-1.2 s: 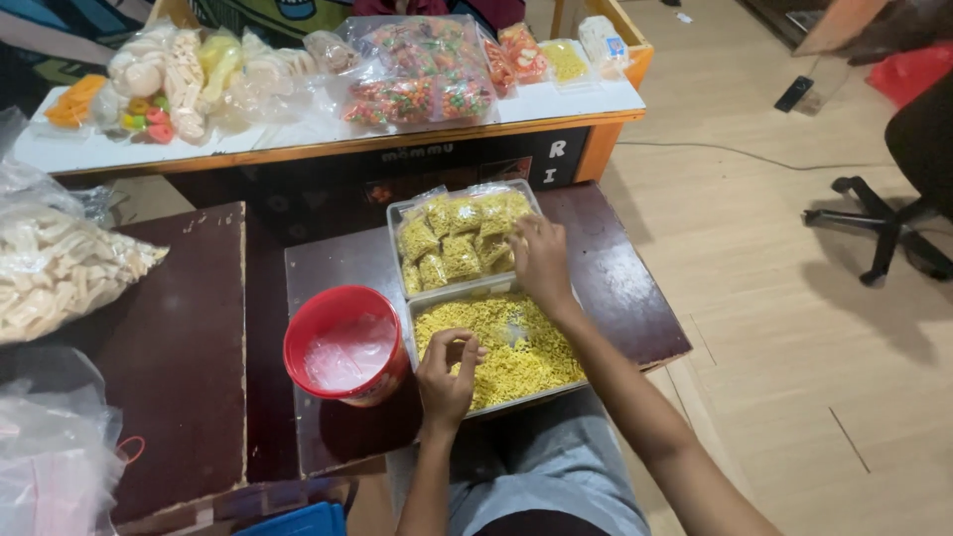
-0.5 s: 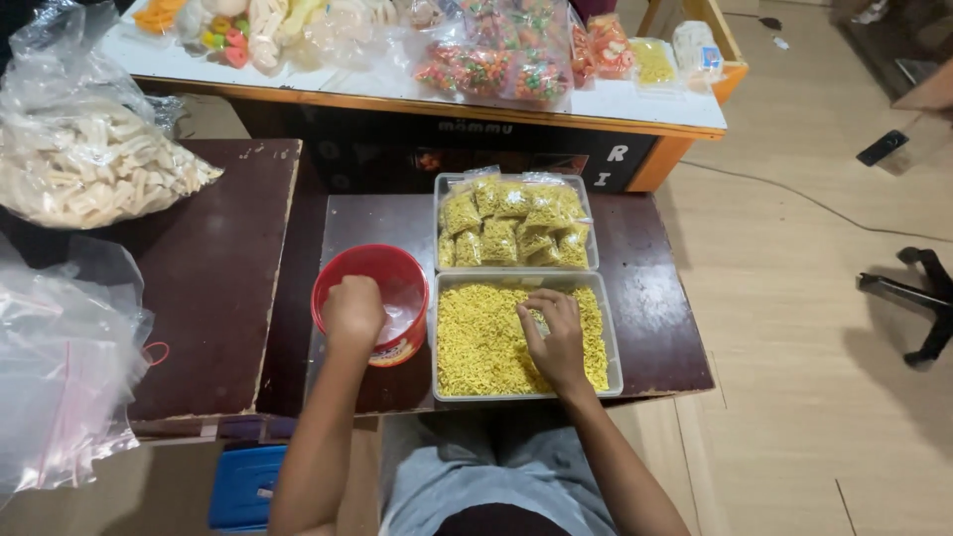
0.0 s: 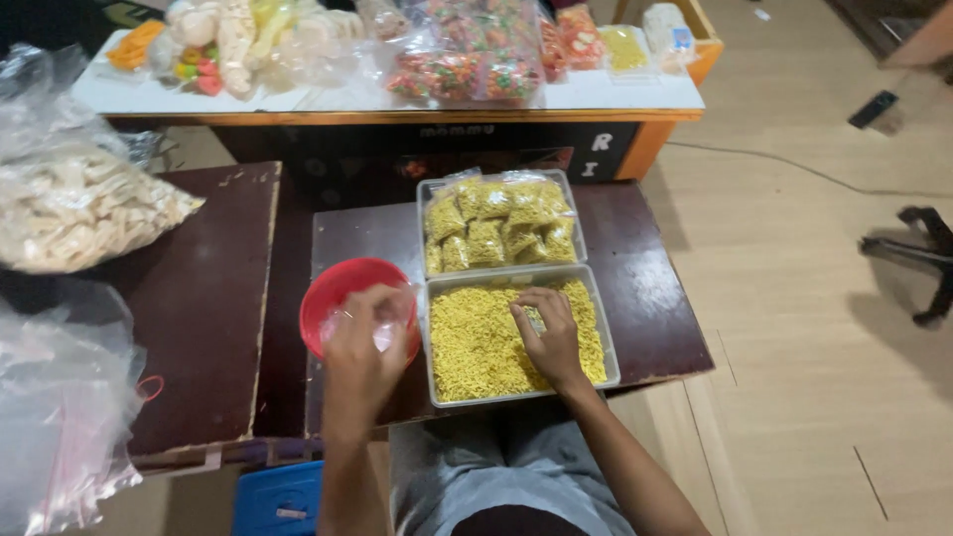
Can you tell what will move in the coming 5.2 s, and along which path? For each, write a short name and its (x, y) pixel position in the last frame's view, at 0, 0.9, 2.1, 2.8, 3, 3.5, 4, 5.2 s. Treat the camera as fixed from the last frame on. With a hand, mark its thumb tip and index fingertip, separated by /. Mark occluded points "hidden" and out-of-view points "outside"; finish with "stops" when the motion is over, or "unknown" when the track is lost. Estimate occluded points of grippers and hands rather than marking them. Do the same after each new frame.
small clear plastic bag: (381, 328) (506, 314) (491, 319) (501, 324) (502, 325) (501, 325) (492, 319) (487, 320)
small metal spoon: hidden hidden hidden hidden hidden hidden (533, 323) (528, 304)
left hand: (396, 323)/(397, 295) (520, 339)/(516, 300) (456, 309)/(457, 295) (519, 346)/(509, 299) (520, 345)/(508, 299) (509, 343)/(507, 302) (509, 334)/(491, 297) (508, 339)/(478, 294)
right hand: (514, 304)/(514, 303) (509, 316)/(518, 300) (522, 314)/(526, 312) (515, 323)/(517, 319) (514, 322)/(517, 313) (508, 326)/(505, 315) (533, 316)/(532, 305) (530, 334)/(525, 334)

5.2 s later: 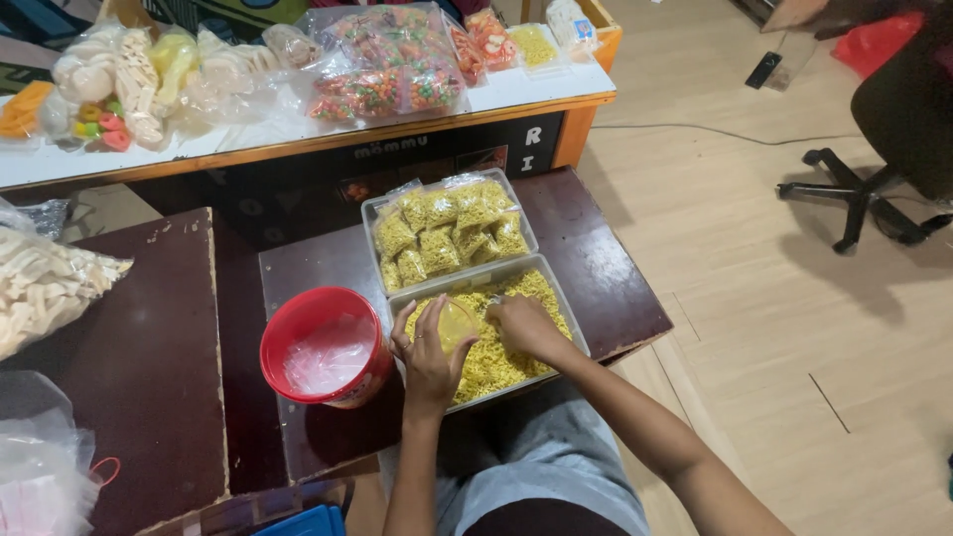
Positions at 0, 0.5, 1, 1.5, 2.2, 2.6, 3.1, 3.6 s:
small clear plastic bag: (454, 323) (460, 321) (479, 320) (450, 316) (460, 333) (462, 335) (487, 334) (500, 327)
left hand: (478, 338)/(441, 300) (483, 334)/(458, 304) (494, 334)/(477, 306) (459, 332)/(444, 303) (471, 347)/(457, 315) (475, 352)/(459, 313) (500, 347)/(487, 315) (506, 342)/(498, 314)
right hand: (500, 330)/(495, 330) (514, 300)/(510, 300) (513, 298)/(507, 297) (528, 285)/(519, 283) (512, 323)/(506, 334) (503, 324)/(502, 335) (521, 312)/(518, 313) (516, 320)/(509, 308)

